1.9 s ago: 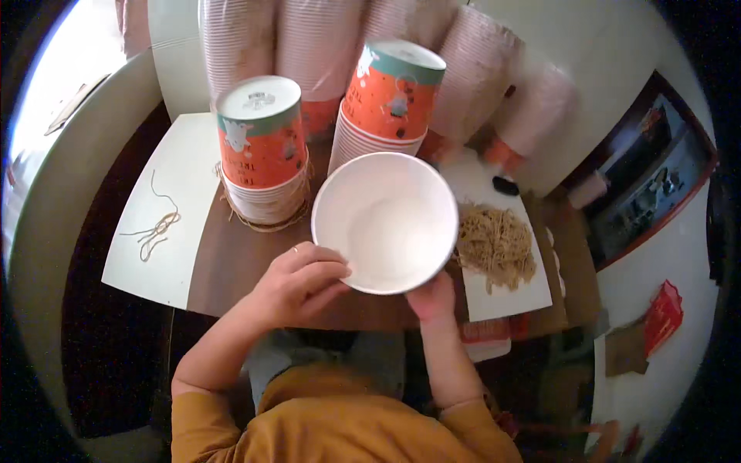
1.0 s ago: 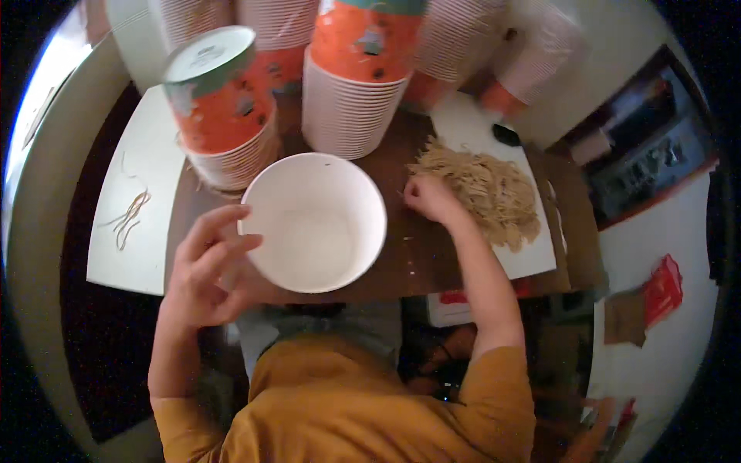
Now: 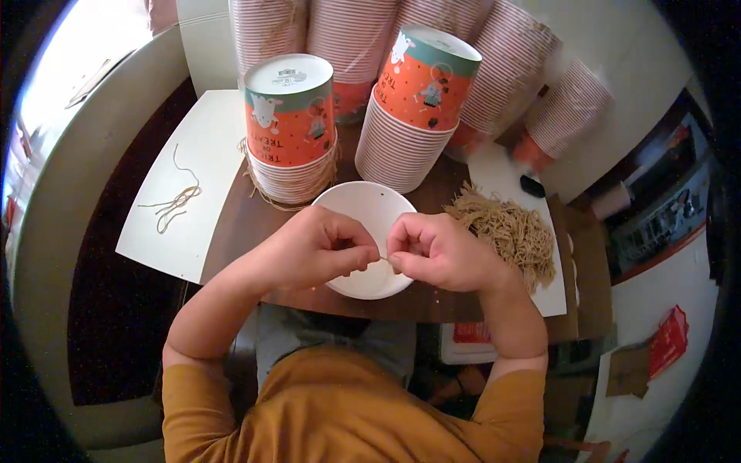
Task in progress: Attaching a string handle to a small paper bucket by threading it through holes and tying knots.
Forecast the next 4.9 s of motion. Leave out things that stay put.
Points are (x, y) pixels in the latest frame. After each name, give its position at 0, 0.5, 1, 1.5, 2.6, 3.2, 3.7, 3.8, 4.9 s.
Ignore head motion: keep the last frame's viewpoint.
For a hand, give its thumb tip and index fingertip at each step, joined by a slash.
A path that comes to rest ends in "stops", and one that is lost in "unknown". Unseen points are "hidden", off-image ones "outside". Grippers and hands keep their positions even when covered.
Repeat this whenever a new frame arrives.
piece of tan twine: (384, 258) (381, 242) (378, 265) (363, 285) (360, 286) (357, 292) (380, 289) (353, 279) (348, 275)
left hand: (373, 258)/(371, 263) (369, 252)/(364, 249) (325, 301)/(335, 280) (317, 320)/(332, 301) (318, 317)/(332, 298) (316, 317)/(331, 295) (320, 293)/(332, 270) (325, 282)/(336, 258) (320, 296)/(315, 294)
right hand: (392, 266)/(391, 258) (389, 245)/(390, 239) (367, 282)/(368, 281) (357, 298)/(358, 299) (355, 297)/(356, 298) (353, 301)/(357, 302) (357, 296)/(355, 289) (358, 296)/(354, 282) (371, 296)/(362, 260)

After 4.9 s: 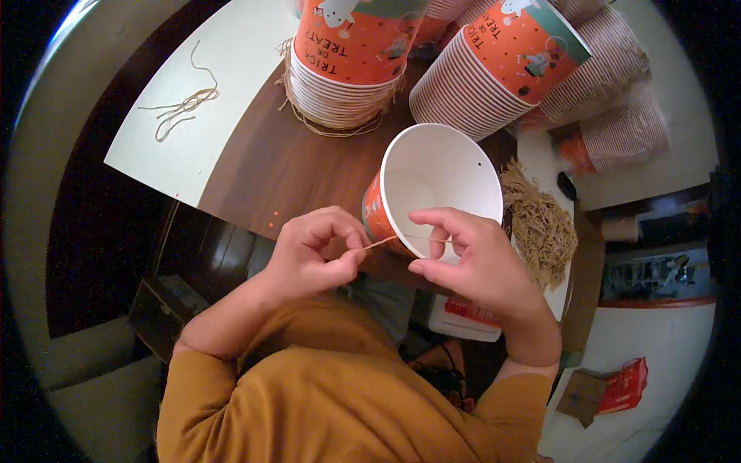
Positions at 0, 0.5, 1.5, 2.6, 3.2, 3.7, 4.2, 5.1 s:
orange paper bucket with white inside: (435, 194) (437, 195) (435, 204) (423, 196) (377, 151) (381, 145) (373, 139) (381, 140)
piece of tan twine: (399, 237) (397, 241) (424, 284) (385, 264) (374, 234) (369, 226) stops
left hand: (359, 255)/(355, 251) (350, 281)/(348, 276) (402, 277)/(413, 266) (364, 258)/(365, 249) (365, 232)/(360, 224) (360, 226)/(355, 218) (352, 220)/(348, 214) (356, 229)/(361, 208)
right hand: (421, 268)/(418, 223) (424, 288)/(427, 252) (406, 291)/(402, 285) (389, 275)/(393, 263) (388, 233)/(398, 225) (387, 222)/(376, 217) (382, 214)/(365, 210) (369, 230)/(367, 225)

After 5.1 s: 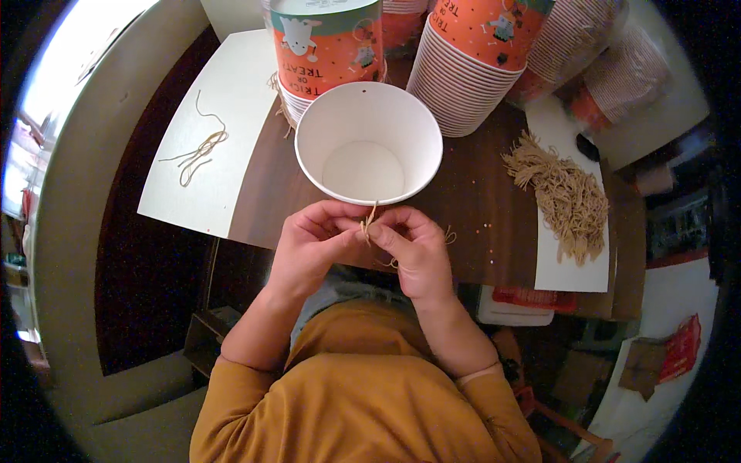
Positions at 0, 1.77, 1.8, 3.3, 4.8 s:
piece of tan twine: (369, 225) (388, 223) (389, 223) (381, 241) (367, 243)
left hand: (360, 230)/(362, 210) (375, 229)/(367, 209) (374, 229)/(366, 208) (366, 236)/(368, 227) (355, 239)/(351, 233)
right hand: (373, 229)/(372, 225) (404, 219)/(406, 215) (405, 219)/(408, 214) (382, 227)/(377, 224) (369, 240)/(374, 225)

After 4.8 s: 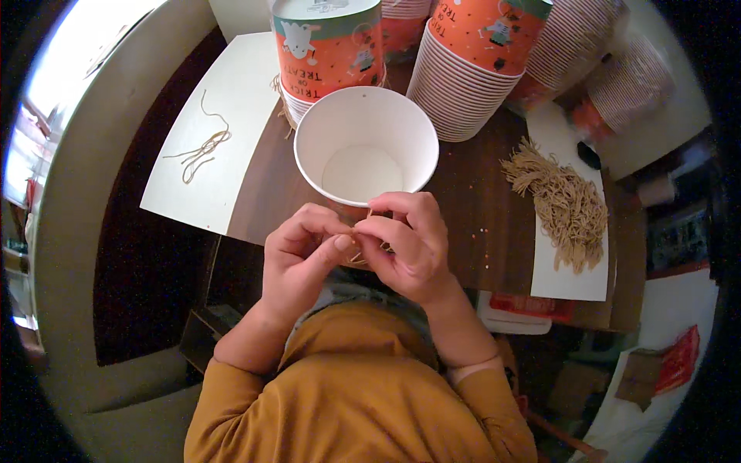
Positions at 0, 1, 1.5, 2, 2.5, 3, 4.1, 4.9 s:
piece of tan twine: (359, 243) (352, 250) (354, 232) (352, 241) (357, 229) (362, 231) (360, 244) (396, 262)
left hand: (347, 238)/(343, 232) (329, 237)/(331, 225) (329, 242)/(331, 231) (339, 256)/(340, 245) (340, 245)/(341, 234) (333, 235)/(336, 232) (317, 304)/(315, 313) (329, 290)/(337, 282)
right hand: (362, 240)/(366, 225) (372, 226)/(378, 215) (377, 227)/(379, 209) (366, 242)/(366, 230) (371, 231)/(369, 216) (374, 236)/(373, 221) (385, 215)/(382, 197) (420, 264)/(425, 263)

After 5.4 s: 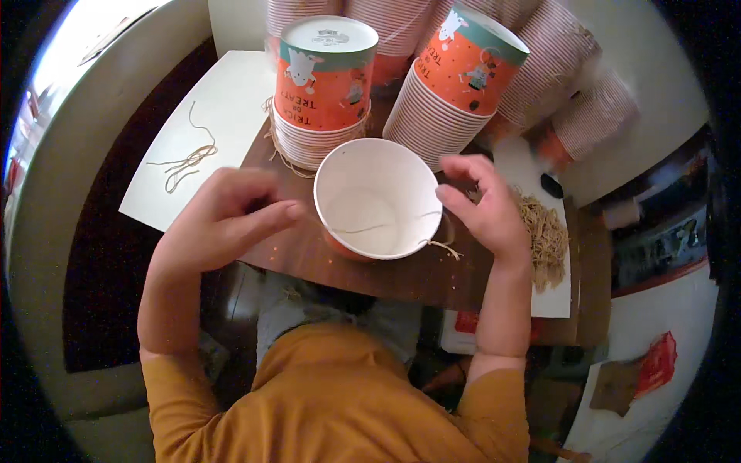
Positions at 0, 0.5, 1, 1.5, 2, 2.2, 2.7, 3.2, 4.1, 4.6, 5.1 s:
orange paper bucket with white inside: (377, 199) (377, 199) (387, 213) (408, 252) (407, 257) stops
piece of tan twine: (403, 223) (414, 218) (408, 220) (426, 267) (434, 269) (434, 269) (435, 266) (437, 268) (433, 267) (436, 263) (462, 253)
left hand: (299, 208)/(284, 223) (373, 157)/(351, 177) (345, 184)/(347, 161) (346, 202)/(352, 196) (354, 207)/(362, 198) (357, 209)/(365, 199) (357, 209)/(364, 201) (358, 210)/(365, 201) (359, 209)/(365, 201) (350, 209)/(353, 209) (362, 186)/(368, 195)
right hand: (440, 193)/(441, 171) (383, 162)/(378, 161) (392, 157)/(377, 156) (395, 225)/(387, 211) (391, 209)/(392, 198) (391, 209)/(391, 199) (392, 206)/(389, 193) (393, 209)/(390, 198) (391, 208)/(390, 198) (387, 205)/(390, 194) (383, 204)/(378, 200)

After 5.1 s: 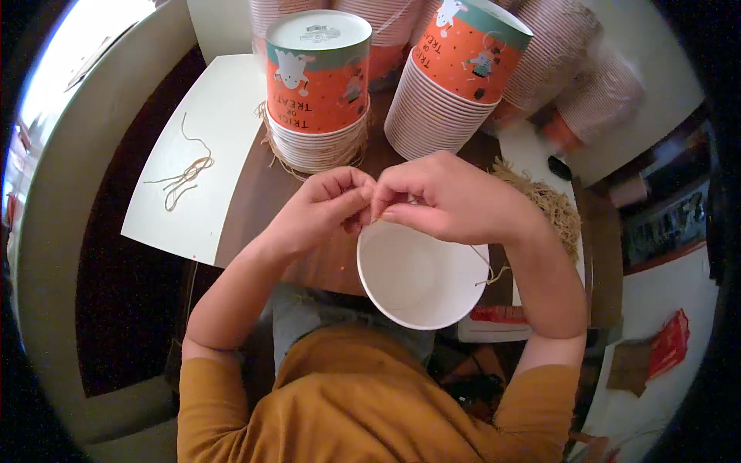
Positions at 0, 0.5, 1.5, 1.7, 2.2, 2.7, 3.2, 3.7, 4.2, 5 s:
orange paper bucket with white inside: (421, 264) (440, 256) (444, 208) (442, 215) (403, 201) (368, 182) (353, 179) (355, 180) (355, 180) (346, 175)
piece of tan twine: (477, 252) (379, 222) (407, 237) (409, 259) (384, 262) (348, 243) (342, 241) (348, 241) (352, 235) (344, 257)
left hand: (369, 190)/(376, 199) (375, 223)/(385, 229) (397, 245)/(409, 244) (398, 263)/(403, 256) (371, 269)/(369, 266) (339, 251)/(341, 246) (333, 253)/(327, 245) (342, 258)/(343, 244) (348, 261)/(351, 252) (342, 277)/(340, 273)
right hand: (394, 210)/(388, 205) (370, 197)/(363, 187) (418, 255)/(423, 247) (425, 279)/(436, 278) (397, 277)/(408, 266) (365, 257)/(365, 241) (360, 249)/(345, 242) (363, 249)/(348, 244) (365, 251)/(350, 247) (365, 240)/(352, 238)

